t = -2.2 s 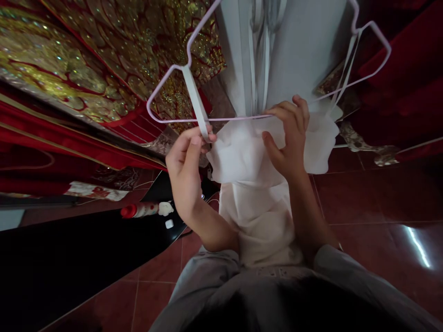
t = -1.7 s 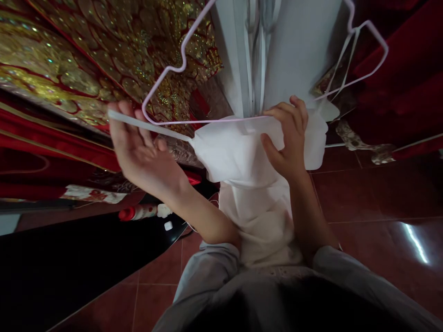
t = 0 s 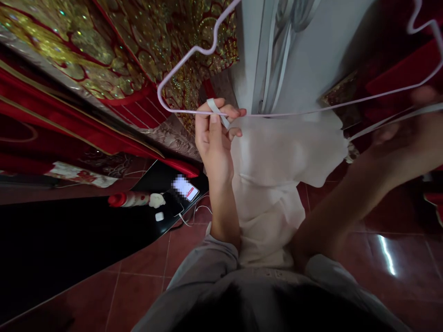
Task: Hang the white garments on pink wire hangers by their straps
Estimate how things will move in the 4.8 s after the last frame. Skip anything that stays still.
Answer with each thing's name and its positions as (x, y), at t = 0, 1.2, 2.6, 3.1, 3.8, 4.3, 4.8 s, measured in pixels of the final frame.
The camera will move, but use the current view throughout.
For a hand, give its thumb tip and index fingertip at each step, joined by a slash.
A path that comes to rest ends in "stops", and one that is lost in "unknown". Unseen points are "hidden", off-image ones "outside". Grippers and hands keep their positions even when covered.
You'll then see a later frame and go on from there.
pink wire hanger: (294, 113) (289, 117) (298, 114) (306, 113) (300, 113) (308, 106) (295, 119)
left hand: (214, 110)/(219, 104) (210, 57)/(206, 54) (208, 104)/(218, 112) (211, 105)/(221, 115) (212, 107)/(222, 114) (225, 108)/(230, 105) (216, 119)/(238, 130)
right hand: (419, 111)/outside (287, 132)/(291, 120) (399, 56)/(420, 31) unknown

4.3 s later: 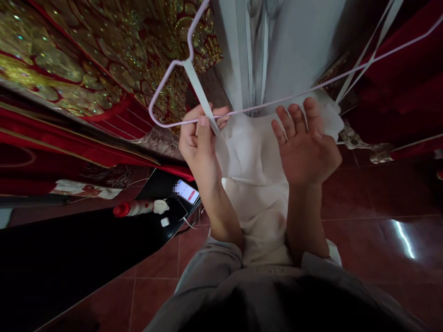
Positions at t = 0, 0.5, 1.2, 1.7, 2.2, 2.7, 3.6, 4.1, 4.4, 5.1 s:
pink wire hanger: (287, 99) (279, 113) (280, 110) (272, 107) (274, 109) (279, 106) (302, 108) (303, 107) (305, 106) (300, 99)
left hand: (203, 111)/(208, 108) (192, 124)/(220, 132) (139, 125)/(139, 108) (191, 110)/(198, 108) (191, 108)/(199, 108) (193, 109)/(200, 107) (154, 123)/(146, 112) (189, 94)/(176, 81) (193, 91)/(183, 78) (169, 103)/(178, 112)
right hand: (310, 132)/(307, 103) (314, 123)/(300, 107) (305, 111)/(298, 109) (324, 124)/(338, 110) (363, 74)/(367, 55) unknown

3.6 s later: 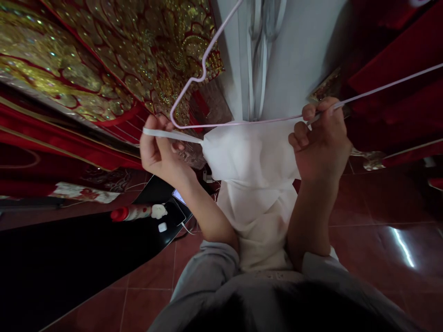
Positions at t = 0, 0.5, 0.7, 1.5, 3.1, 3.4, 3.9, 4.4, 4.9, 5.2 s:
pink wire hanger: (298, 117) (299, 117) (300, 116) (296, 110) (281, 114) (278, 116) (276, 114) (276, 115) (287, 114) (279, 118)
left hand: (161, 129)/(155, 119) (194, 103)/(184, 91) (199, 101)/(191, 89) (177, 111)/(185, 118) (168, 104)/(173, 115) (165, 111)/(171, 116) (168, 103)/(172, 117) (168, 99)/(174, 119) (182, 118)/(195, 126) (127, 90)/(178, 99)
right hand: (328, 103)/(317, 115) (326, 103)/(315, 117) (322, 104)/(313, 117) (330, 106)/(317, 105) (399, 54)/outside unknown

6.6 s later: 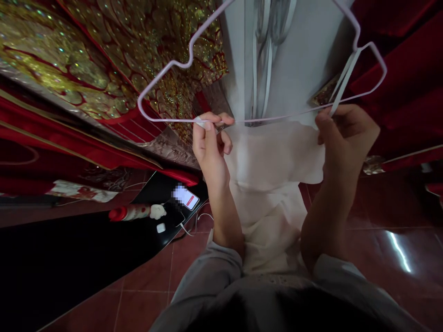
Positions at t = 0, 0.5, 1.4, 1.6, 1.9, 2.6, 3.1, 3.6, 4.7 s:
pink wire hanger: (264, 119) (273, 118) (286, 121) (286, 122) (287, 121) (285, 118) (288, 119) (281, 122) (277, 118)
white strappy dress: (269, 189) (269, 191) (259, 194) (259, 193) (263, 193) (273, 191) (272, 192) (268, 192) (265, 189)
left hand: (208, 117)/(221, 125) (212, 113)/(224, 123) (164, 113)/(155, 99) (191, 91)/(185, 93) (166, 94)/(171, 91) (186, 106)/(201, 114) (191, 105)/(205, 118) (206, 119)/(221, 131) (197, 116)/(211, 129)
right hand: (322, 118)/(321, 116) (426, 101)/(423, 74) (294, 129)/(295, 105) (296, 129)/(294, 113) (297, 130)/(288, 120) (356, 69)/(382, 41) (354, 80)/(370, 41) (279, 143)/(280, 122) (337, 123)/(360, 102)

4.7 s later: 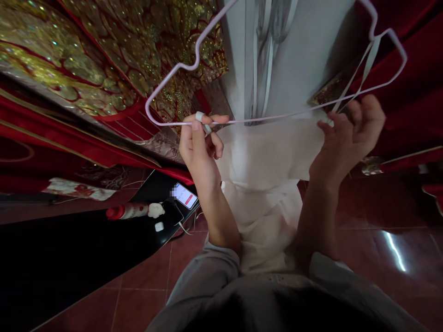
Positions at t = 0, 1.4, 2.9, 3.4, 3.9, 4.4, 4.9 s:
pink wire hanger: (276, 117) (286, 116) (298, 120) (300, 110) (300, 105) (278, 115) (277, 116)
left hand: (194, 115)/(209, 128) (201, 116)/(213, 128) (184, 101)/(188, 106) (197, 114)/(208, 119) (204, 117)/(212, 122) (190, 146)/(188, 145) (199, 138)/(207, 140)

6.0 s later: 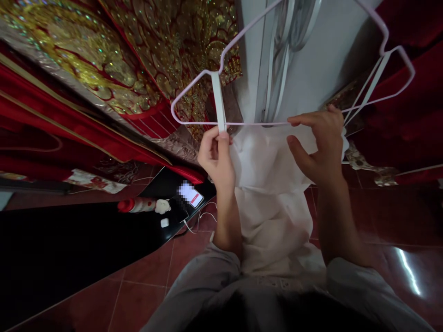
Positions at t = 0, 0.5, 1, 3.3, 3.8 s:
pink wire hanger: (289, 123) (293, 123) (287, 124) (316, 118) (316, 122)
white strappy dress: (273, 194) (271, 194) (272, 194) (284, 194) (278, 193)
left hand: (226, 127)/(228, 128) (189, 125)/(205, 128) (232, 124)/(234, 135) (223, 115)/(229, 125) (191, 132)/(197, 117)

